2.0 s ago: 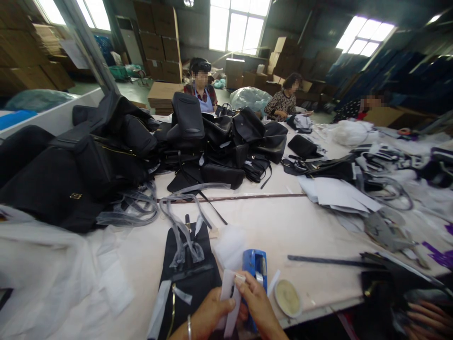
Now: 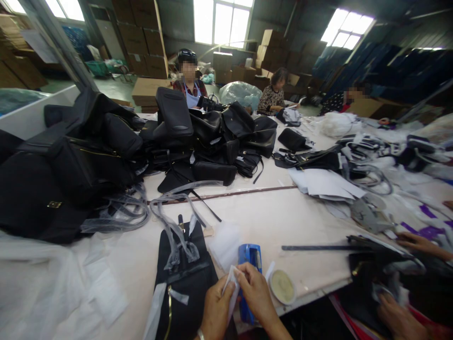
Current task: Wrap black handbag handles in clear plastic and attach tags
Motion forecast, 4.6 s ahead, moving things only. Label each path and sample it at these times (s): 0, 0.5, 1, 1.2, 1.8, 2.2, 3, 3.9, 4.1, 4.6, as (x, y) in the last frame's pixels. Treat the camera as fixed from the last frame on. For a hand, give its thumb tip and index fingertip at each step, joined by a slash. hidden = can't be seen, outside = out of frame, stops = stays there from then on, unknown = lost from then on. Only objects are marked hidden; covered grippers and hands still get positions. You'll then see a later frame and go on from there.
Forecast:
white folded wrapping strip: (231, 288) (233, 287) (241, 280) (244, 284) (238, 299) (229, 298) (227, 301) stops
left hand: (236, 280)/(240, 274) (236, 285)/(239, 287) (232, 297)/(241, 285) (240, 303)/(246, 284) (247, 286)/(247, 296) (235, 283)/(236, 294) (234, 285)/(236, 293) (236, 285)/(237, 291) (236, 284)/(238, 291) (236, 285)/(237, 295)
right hand: (238, 270)/(237, 277) (238, 270)/(238, 277) (244, 270)/(242, 280) (246, 275)/(243, 276) (251, 283)/(242, 274) (269, 290)/(270, 300) (265, 325)/(268, 339) (265, 330)/outside stops

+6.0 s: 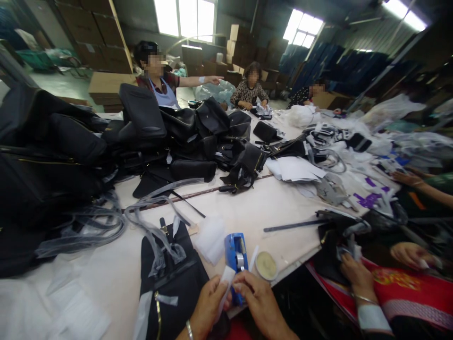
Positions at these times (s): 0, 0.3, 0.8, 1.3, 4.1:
white folded wrapping strip: (225, 286) (225, 283) (226, 283) (216, 292) (216, 283)
left hand: (230, 279)/(232, 289) (231, 285)/(233, 292) (231, 285)/(233, 296) (219, 279)/(226, 290) (218, 282)/(226, 286)
right hand: (240, 284)/(235, 292) (238, 279)/(231, 283) (239, 279)/(236, 268) (229, 275)/(226, 272) (342, 267)/(332, 258)

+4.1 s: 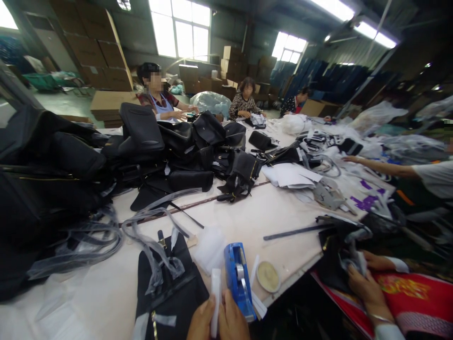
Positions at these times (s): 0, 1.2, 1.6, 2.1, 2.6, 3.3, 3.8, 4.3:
white folded wrapping strip: (215, 298) (225, 301) (221, 303) stops
left hand: (217, 297)/(225, 301) (228, 301)/(230, 312) (227, 304)/(226, 318) (225, 303)/(225, 317) (225, 303)/(225, 318) (226, 301)/(226, 316) (226, 302)/(226, 318) (227, 303)/(226, 313)
right hand: (342, 274)/(332, 265) (225, 293)/(228, 300) (254, 286)/(253, 296) (249, 306)/(254, 319) (250, 324)/(255, 339) (256, 324)/(256, 339) (250, 322)/(256, 335) (238, 323)/(232, 331)

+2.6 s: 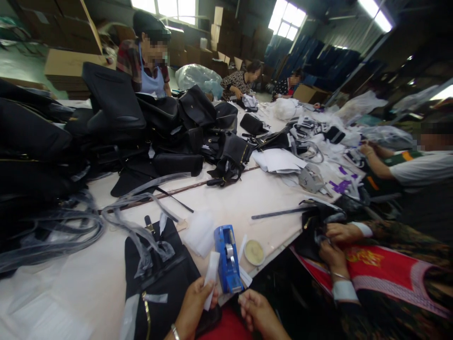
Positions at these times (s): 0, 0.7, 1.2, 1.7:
right hand: (239, 294)/(242, 306) (243, 293)/(243, 304) (238, 292)/(243, 301) (228, 295)/(222, 302)

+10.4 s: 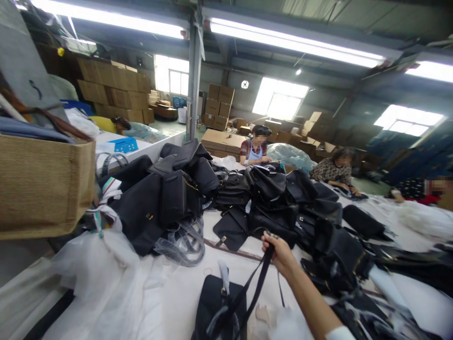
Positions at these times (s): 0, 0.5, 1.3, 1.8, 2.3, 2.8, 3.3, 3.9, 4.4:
black bag with bare black straps: (223, 312) (217, 334) outside outside outside outside outside outside outside
clear plastic sleeve: hidden hidden (146, 331) (146, 331) (146, 331) (146, 331) (146, 331) (142, 334) outside
right hand: (263, 235)/(266, 238) (237, 326)/(231, 321) outside outside outside outside outside outside outside

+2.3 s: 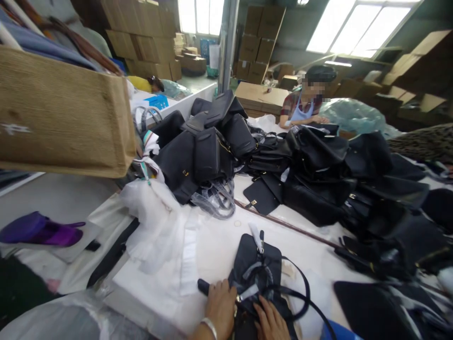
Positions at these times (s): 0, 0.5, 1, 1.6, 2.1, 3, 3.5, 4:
black bag with bare black straps: (256, 302) (248, 331) (253, 302) (255, 298) (259, 315) stops
clear plastic sleeve: (190, 257) (190, 257) (190, 257) (188, 258) (192, 275) (222, 313) (220, 303) (219, 293)
left hand: (234, 305)/(237, 299) (224, 330)/(229, 324) (219, 305)/(222, 298) (183, 267)/(182, 277) (192, 269)/(189, 284) (225, 311)/(220, 314) unknown
right hand: (258, 325)/(253, 309) outside/(249, 323) (272, 322)/(257, 307) (248, 298)/(243, 291) (199, 273)/(199, 273) (232, 316)/(227, 311) outside outside

